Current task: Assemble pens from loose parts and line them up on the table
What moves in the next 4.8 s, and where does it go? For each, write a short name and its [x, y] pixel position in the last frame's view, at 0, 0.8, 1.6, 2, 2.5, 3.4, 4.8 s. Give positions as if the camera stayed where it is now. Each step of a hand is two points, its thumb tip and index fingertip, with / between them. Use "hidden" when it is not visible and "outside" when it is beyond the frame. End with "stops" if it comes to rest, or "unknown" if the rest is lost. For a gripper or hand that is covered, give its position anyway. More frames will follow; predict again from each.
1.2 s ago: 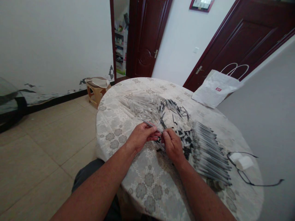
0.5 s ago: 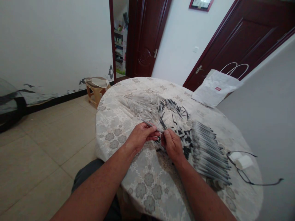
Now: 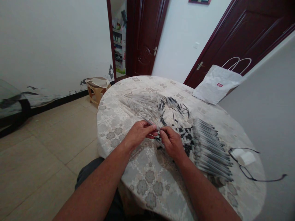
assembled translucent grey pen: [153, 125] [163, 121] [152, 125] [151, 124] [152, 126] [211, 137] hidden
left hand: [157, 126]/[156, 129] [148, 133]/[149, 132] [138, 113]/[140, 114] [141, 114]/[142, 113] [142, 114]/[142, 113] [169, 144]/[172, 145] [152, 181]/[155, 194]
right hand: [162, 132]/[160, 132] [169, 128]/[167, 127] [163, 133]/[162, 132] [162, 133]/[162, 132] [159, 136]/[157, 132] [205, 136]/[201, 134] [156, 115]/[160, 115]

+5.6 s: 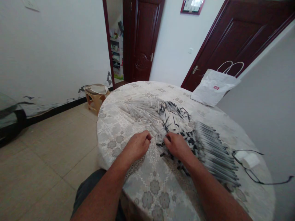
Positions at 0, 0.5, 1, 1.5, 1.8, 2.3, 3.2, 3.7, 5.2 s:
translucent pen barrel: [161, 133] [157, 137] [146, 125] [147, 122] [150, 126] [147, 128] [150, 125] [149, 125] [154, 131]
left hand: [147, 140]/[152, 141] [161, 136]/[160, 139] [151, 125]/[149, 127] [153, 124]/[151, 125] [155, 126]/[152, 128] [153, 128]/[152, 130] [153, 124]/[153, 126] [153, 125]/[152, 126] [155, 130]/[154, 130]
right hand: [166, 138]/[166, 141] [161, 143]/[157, 139] [174, 138]/[175, 139] [175, 136]/[175, 138] [177, 139]/[174, 138] [176, 139]/[173, 139] [173, 139]/[170, 139] [173, 139]/[171, 139] [169, 147]/[163, 139]

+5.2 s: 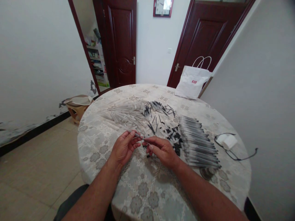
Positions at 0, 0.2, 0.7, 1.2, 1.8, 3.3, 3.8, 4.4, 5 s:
translucent pen barrel: [136, 135] [138, 137] [130, 132] [126, 132] [126, 133] [135, 137] stops
black and clear pen tip section: hidden hidden hidden hidden [145, 147] [148, 139] stops
left hand: [136, 133]/[136, 133] [141, 137]/[141, 137] [134, 133]/[134, 134] [130, 132]/[130, 133] [131, 132]/[130, 134] [140, 138]/[139, 135] [142, 139]/[142, 137] [143, 141]/[143, 138] [144, 141]/[144, 140]
right hand: [150, 148]/[144, 141] [147, 145]/[147, 144] [161, 131]/[160, 131] [159, 138]/[157, 136] [146, 151]/[146, 151] [149, 141]/[149, 139] [148, 141]/[149, 140] [150, 140]/[150, 145] [150, 141]/[151, 148]

